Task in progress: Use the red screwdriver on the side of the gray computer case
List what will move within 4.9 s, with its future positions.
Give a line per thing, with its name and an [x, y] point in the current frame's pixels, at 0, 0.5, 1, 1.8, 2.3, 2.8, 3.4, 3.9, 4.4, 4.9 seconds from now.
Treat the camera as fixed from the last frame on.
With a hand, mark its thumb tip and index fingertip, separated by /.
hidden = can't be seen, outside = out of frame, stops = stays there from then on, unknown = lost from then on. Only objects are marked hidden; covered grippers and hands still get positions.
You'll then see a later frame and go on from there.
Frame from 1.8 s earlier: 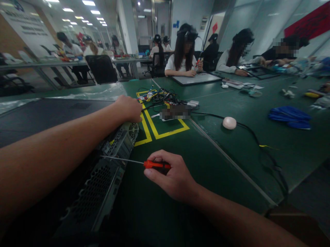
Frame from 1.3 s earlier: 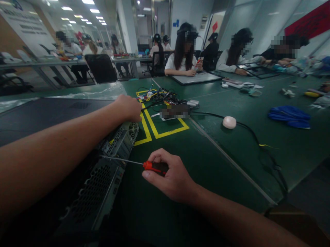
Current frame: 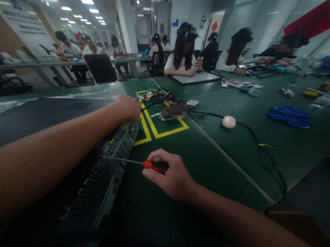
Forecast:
right hand: [141, 173]/[147, 167] [143, 166]/[143, 169] [141, 174]/[146, 167] [143, 167]/[142, 169] [144, 166]/[142, 171] [142, 174]/[147, 168] [143, 173]/[148, 166] [143, 170]/[147, 167] [142, 175]/[147, 167] [142, 173]/[147, 167]

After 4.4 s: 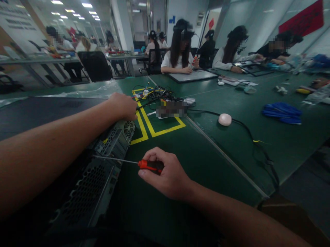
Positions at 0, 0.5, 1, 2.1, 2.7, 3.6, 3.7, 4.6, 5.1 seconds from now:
right hand: [138, 173]/[143, 165] [138, 172]/[143, 166] [138, 172]/[143, 166] [139, 165]/[140, 171] [137, 173]/[142, 168] [137, 173]/[143, 167] [138, 173]/[142, 167] [141, 164]/[138, 169] [138, 173]/[143, 167]

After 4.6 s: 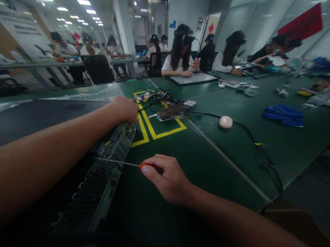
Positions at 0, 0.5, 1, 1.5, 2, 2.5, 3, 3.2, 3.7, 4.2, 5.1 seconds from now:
right hand: [142, 167]/[139, 172] [139, 176]/[144, 170] [139, 176]/[144, 169] [139, 176]/[144, 170] [139, 176]/[142, 170] [138, 173]/[140, 164] [139, 175]/[144, 169] stops

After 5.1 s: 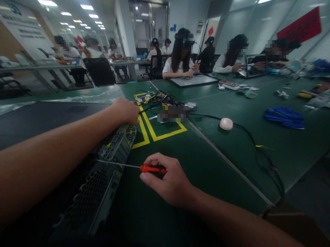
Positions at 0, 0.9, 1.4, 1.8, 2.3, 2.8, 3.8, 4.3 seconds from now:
right hand: [139, 177]/[143, 171] [140, 178]/[145, 172] [139, 178]/[144, 172] [139, 178]/[144, 172] [139, 177]/[144, 172] [142, 169]/[139, 173] [139, 177]/[144, 171] [139, 178]/[145, 170]

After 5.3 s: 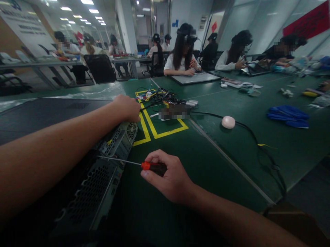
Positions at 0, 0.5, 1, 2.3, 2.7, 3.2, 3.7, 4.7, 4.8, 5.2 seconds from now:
right hand: [140, 174]/[144, 169] [143, 167]/[141, 172] [141, 174]/[146, 169] [141, 175]/[145, 168] [141, 173]/[144, 168] [139, 176]/[144, 165] [141, 175]/[145, 169] stops

